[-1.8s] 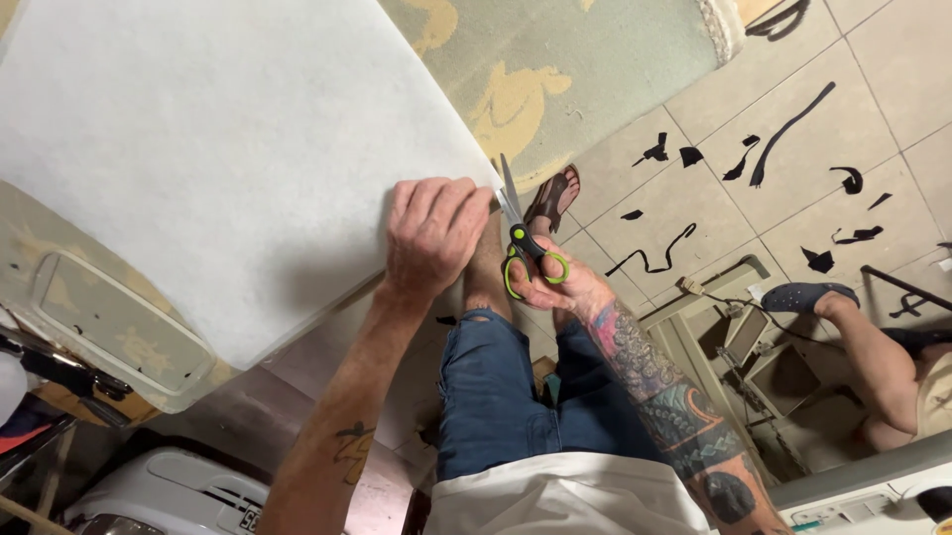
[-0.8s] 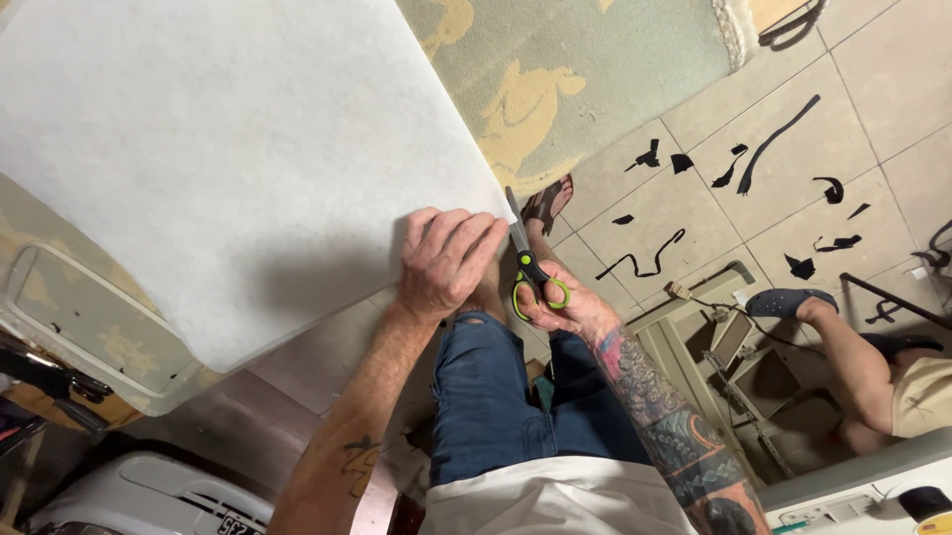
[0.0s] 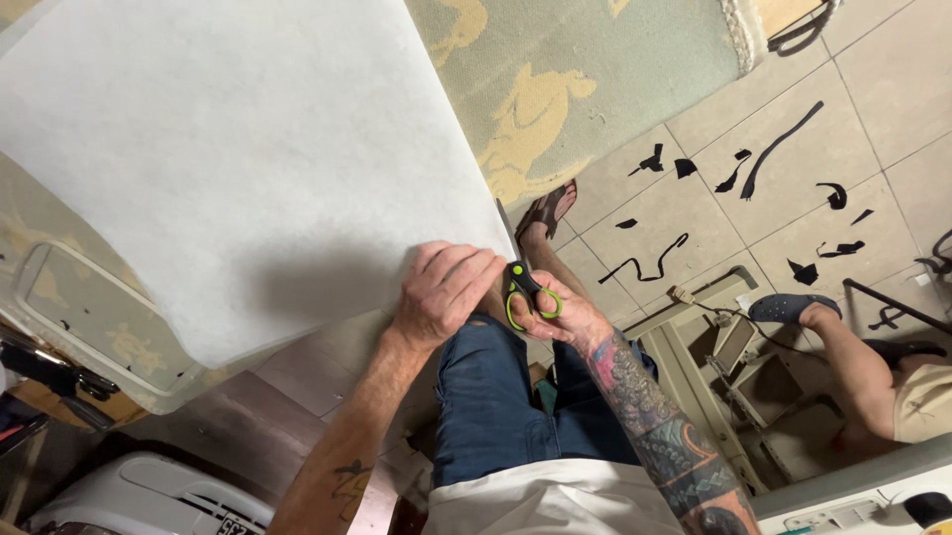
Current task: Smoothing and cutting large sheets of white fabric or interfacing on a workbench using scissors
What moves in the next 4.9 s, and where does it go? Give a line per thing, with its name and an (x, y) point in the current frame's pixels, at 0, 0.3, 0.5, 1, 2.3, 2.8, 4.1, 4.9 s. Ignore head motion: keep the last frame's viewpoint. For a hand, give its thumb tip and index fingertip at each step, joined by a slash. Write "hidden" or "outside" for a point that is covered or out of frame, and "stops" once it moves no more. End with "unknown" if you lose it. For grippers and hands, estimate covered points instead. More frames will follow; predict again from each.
green-handled scissors: (519, 272) (513, 267) (509, 262) (507, 240) (527, 179) (521, 17) (292, 27) outside
white interfacing sheet: (253, 156) (252, 162) (252, 168) (279, 193) (338, 353) (95, 397) outside outside
left hand: (491, 270)/(500, 261) (492, 310)/(501, 290) (489, 320)/(497, 308) (494, 367)/(499, 363) outside outside outside outside
right hand: (543, 294)/(514, 307) (540, 289)/(516, 294) (535, 283)/(511, 285) (530, 263)/(509, 272) (549, 205)/(529, 239) (543, 62)/(571, 44) (396, 96)/(428, 92) (426, 66)/(454, 41)

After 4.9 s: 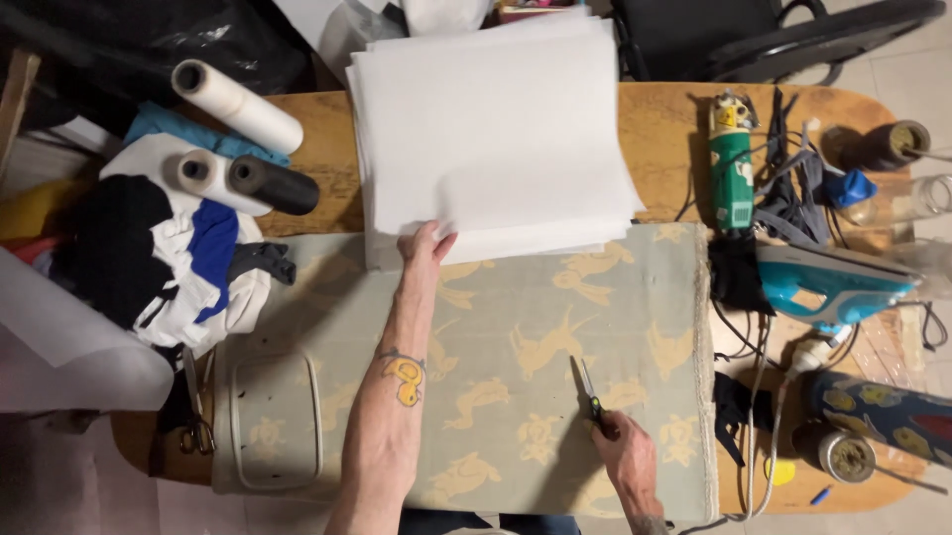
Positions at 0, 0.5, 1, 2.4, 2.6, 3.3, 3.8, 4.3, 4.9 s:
green-handled scissors: (593, 401) hidden hidden hidden hidden (650, 429) stops
white interfacing sheet: (62, 342) (62, 342) outside (639, 420) (557, 407) (446, 376) (456, 367) stops
left hand: (437, 220)/(425, 227) (242, 353)/(247, 346) outside (479, 431)/(470, 376) (476, 392)/(457, 352) (362, 357)/(356, 346) (364, 353)/(346, 339) (360, 370)/(337, 337) (377, 356)/(367, 317)

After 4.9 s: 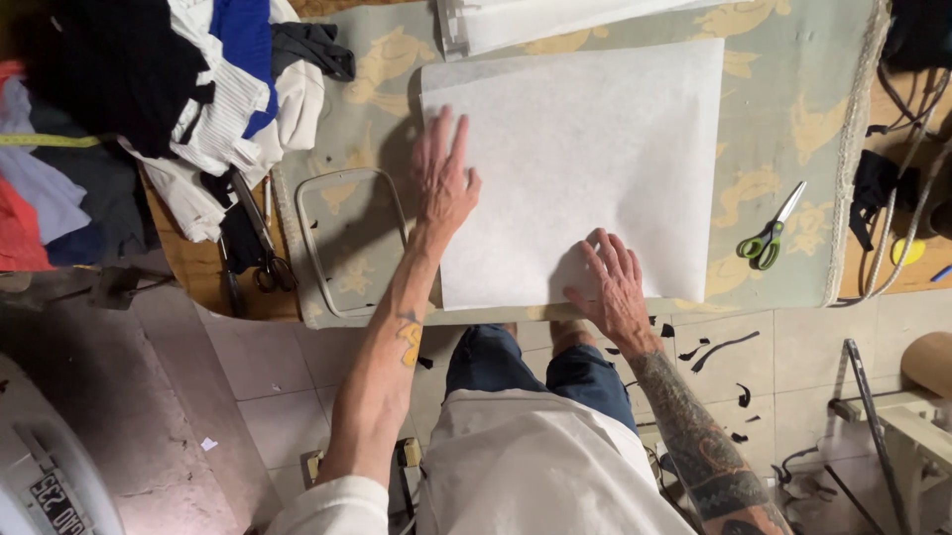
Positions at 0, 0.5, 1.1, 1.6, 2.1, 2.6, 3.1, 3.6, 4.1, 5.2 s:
green-handled scissors: (773, 229) (773, 229) (773, 229) (773, 229) (773, 229) (773, 229) (750, 209) (638, 211) (699, 257) (666, 245)
white interfacing sheet: (573, 175) (577, 172) (571, 172) (569, 161) (576, 149) (570, 152) (567, 164) (559, 172) (555, 170) (555, 157)
left hand: (474, 171)/(467, 116) (502, 170)/(475, 124) (490, 279)/(484, 241) (579, 209)/(565, 156) (585, 221)/(564, 159) (582, 216)/(567, 156) (585, 224)/(561, 159) (576, 223)/(559, 159) (574, 224)/(561, 159) (640, 249)/(633, 187)
right hand: (564, 294)/(581, 242) (572, 295)/(587, 244) (570, 295)/(586, 242) (584, 286)/(594, 242) (584, 203)/(589, 167) (731, 197)/(732, 175) (770, 224)/(767, 193) (650, 206)/(630, 209) (714, 251)/(692, 251) (670, 258)/(655, 236)

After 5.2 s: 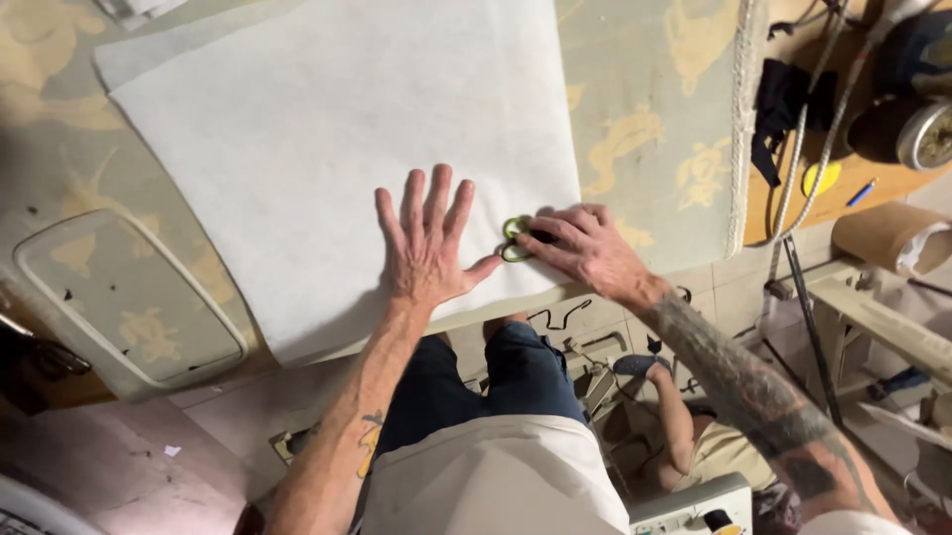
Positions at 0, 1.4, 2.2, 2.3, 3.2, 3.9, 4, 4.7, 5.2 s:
green-handled scissors: (535, 236) outside (559, 41) (561, 75) (582, 236) outside outside (598, 219) (592, 254)
white interfacing sheet: (357, 156) (365, 161) (387, 151) (388, 153) (377, 160) (364, 160) (370, 167) (400, 162) (389, 184)
left hand: (502, 250)/(470, 180) (532, 116)/(520, 33) (550, 93)/outside (546, 98)/(521, 0) (565, 153)/(551, 85) (572, 192)/(543, 81) (561, 173)/(533, 86) (581, 173)/(562, 80) (572, 210)/(574, 157)
right hand: (535, 262)/(510, 241) outside (575, 70)/(559, 43) (581, 106)/(560, 81) (600, 260)/(577, 241) outside outside (618, 250)/(589, 229) (618, 281)/(596, 256)

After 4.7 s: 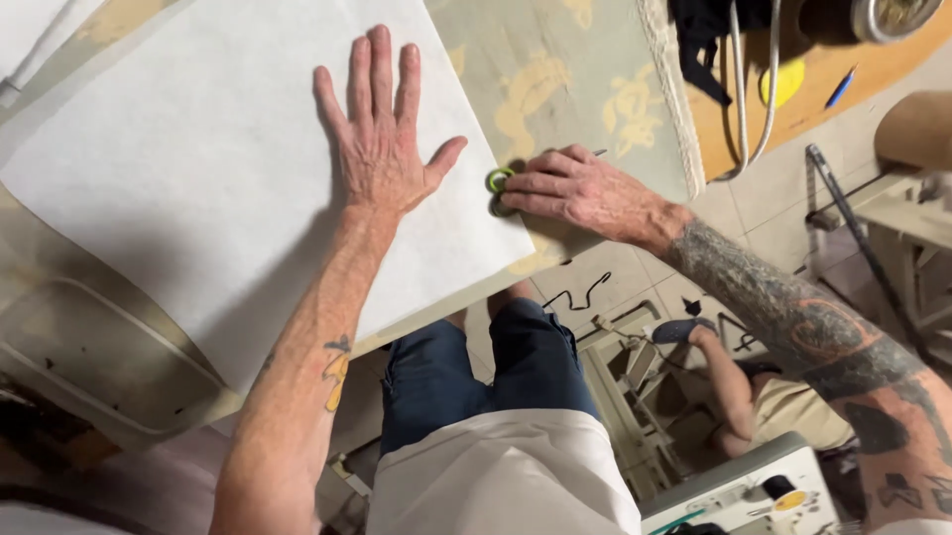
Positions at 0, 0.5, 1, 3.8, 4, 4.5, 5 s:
green-handled scissors: (513, 184) (516, 223) (556, 267) (569, 119) (558, 320) (535, 306) (535, 291)
white interfacing sheet: (253, 171) (262, 196) (276, 203) (277, 202) (304, 195) (370, 212) (369, 219)
left hand: (467, 139)/(409, 42) (482, 181)/(456, 123) (485, 202)/(460, 145) (505, 273)/(500, 261) (505, 264)/(504, 255) (519, 264)/(520, 253) (523, 264)/(524, 254)
right hand: (548, 213)/(500, 197) (558, 247)/(513, 225) (590, 281)/(543, 268) (568, 189)/(580, 180) (558, 357)/(543, 349) (559, 334)/(524, 327) (557, 313)/(522, 311)

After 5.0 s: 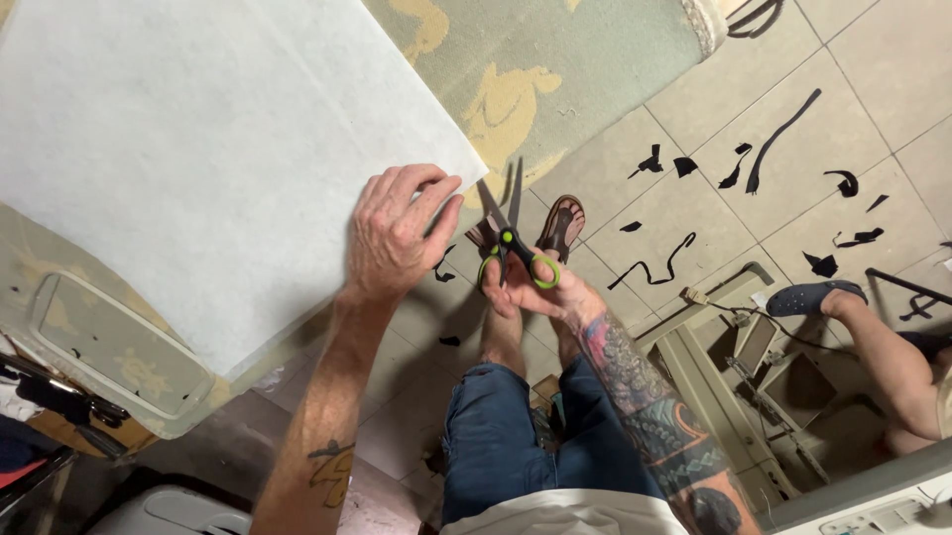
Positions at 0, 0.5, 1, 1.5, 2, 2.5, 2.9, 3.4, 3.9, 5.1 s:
green-handled scissors: (509, 238) (514, 218) (516, 259) (520, 260) (516, 264) (506, 261) (500, 261) (499, 243) (500, 235) (508, 212)
white interfacing sheet: (216, 149) (214, 158) (236, 174) (226, 180) (230, 176) (232, 175) (234, 179) (254, 187) (269, 191) (315, 237)
left hand: (461, 195)/(460, 182) (481, 181)/(475, 180) (486, 224)/(483, 222) (478, 230)/(481, 230) (476, 235)/(478, 233) (477, 257)/(481, 256) (468, 280)/(473, 277) (479, 323)/(483, 319) (480, 345)/(490, 338) (510, 413)/(513, 410)
right hand: (540, 263)/(498, 266) (551, 246)/(512, 265) (547, 283)/(517, 302) (548, 284)/(521, 296) (540, 287)/(517, 310) (529, 281)/(508, 303) (520, 281)/(501, 304) (523, 266)/(504, 285) (522, 256)/(504, 281) (528, 245)/(509, 269)

